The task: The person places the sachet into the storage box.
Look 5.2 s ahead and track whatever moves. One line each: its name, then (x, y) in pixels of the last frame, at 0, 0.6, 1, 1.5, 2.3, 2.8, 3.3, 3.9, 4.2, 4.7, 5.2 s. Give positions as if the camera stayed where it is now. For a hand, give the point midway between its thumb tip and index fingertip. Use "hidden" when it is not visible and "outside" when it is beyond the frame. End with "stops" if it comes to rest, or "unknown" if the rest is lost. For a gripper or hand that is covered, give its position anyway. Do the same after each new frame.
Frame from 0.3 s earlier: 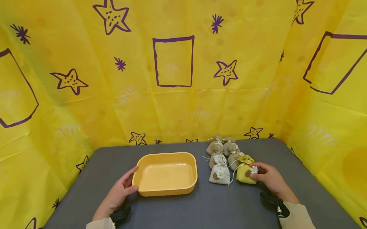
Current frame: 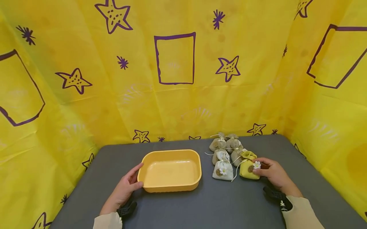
yellow sachet: (249, 167) (253, 157) (238, 142) (204, 145) (177, 159) (170, 161) (160, 165) (154, 165) stops
right hand: (252, 168) (258, 159) (241, 143) (206, 147) (176, 161) (170, 163) (160, 166) (155, 168) (151, 168) (162, 160) (187, 163)

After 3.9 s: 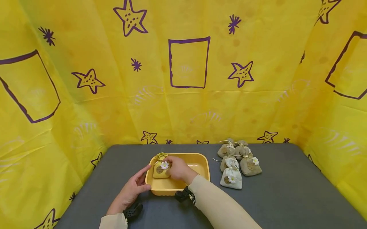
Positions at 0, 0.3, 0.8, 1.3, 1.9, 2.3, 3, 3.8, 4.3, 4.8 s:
right hand: (162, 170) (159, 171) (170, 163) (196, 168) (241, 175) (243, 177) (236, 181) (229, 181) (233, 181) (234, 181)

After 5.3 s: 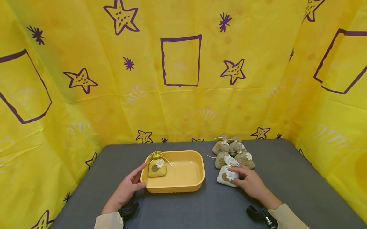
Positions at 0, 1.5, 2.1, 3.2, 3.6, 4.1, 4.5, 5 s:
white sachet: (228, 174) (220, 154) (195, 150) (175, 162) stops
right hand: (228, 177) (221, 156) (196, 153) (174, 164) (175, 164) (174, 165) (176, 162) (213, 164)

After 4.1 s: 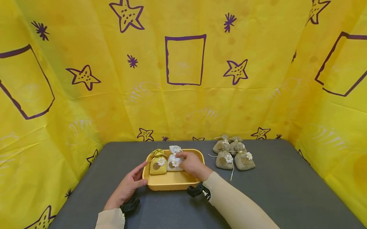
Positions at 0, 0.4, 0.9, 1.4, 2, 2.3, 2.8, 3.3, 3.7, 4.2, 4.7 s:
right hand: (176, 163) (178, 160) (215, 163) (248, 172) (257, 165) (255, 161) (250, 158) (245, 158) (243, 159) (244, 161) (247, 165)

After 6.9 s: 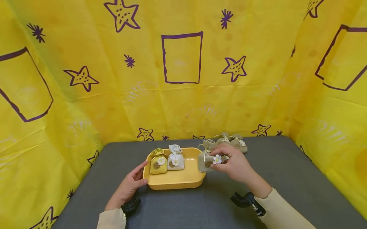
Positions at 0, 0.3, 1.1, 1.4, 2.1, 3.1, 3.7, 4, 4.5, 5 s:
brown burlap sachet: (208, 159) (199, 162) (193, 158) stops
right hand: (209, 163) (199, 165) (191, 159) (191, 160) (191, 158) (206, 151) (238, 153) (240, 156) (234, 156) (231, 154)

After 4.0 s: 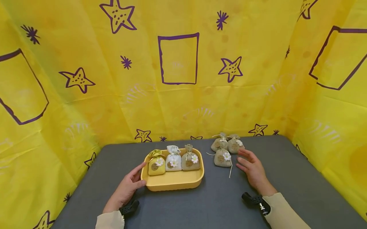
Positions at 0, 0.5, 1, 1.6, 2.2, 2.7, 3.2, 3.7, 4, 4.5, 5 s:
brown burlap sachet: (222, 158) (222, 158) (222, 158) (221, 158) (221, 159) (221, 160) (222, 162) (223, 160) (224, 156) (217, 155) (203, 158)
right hand: (238, 155) (232, 156) (228, 154) (222, 158) (221, 162) (222, 162) (222, 163) (225, 159) (226, 156) (222, 159) (205, 162)

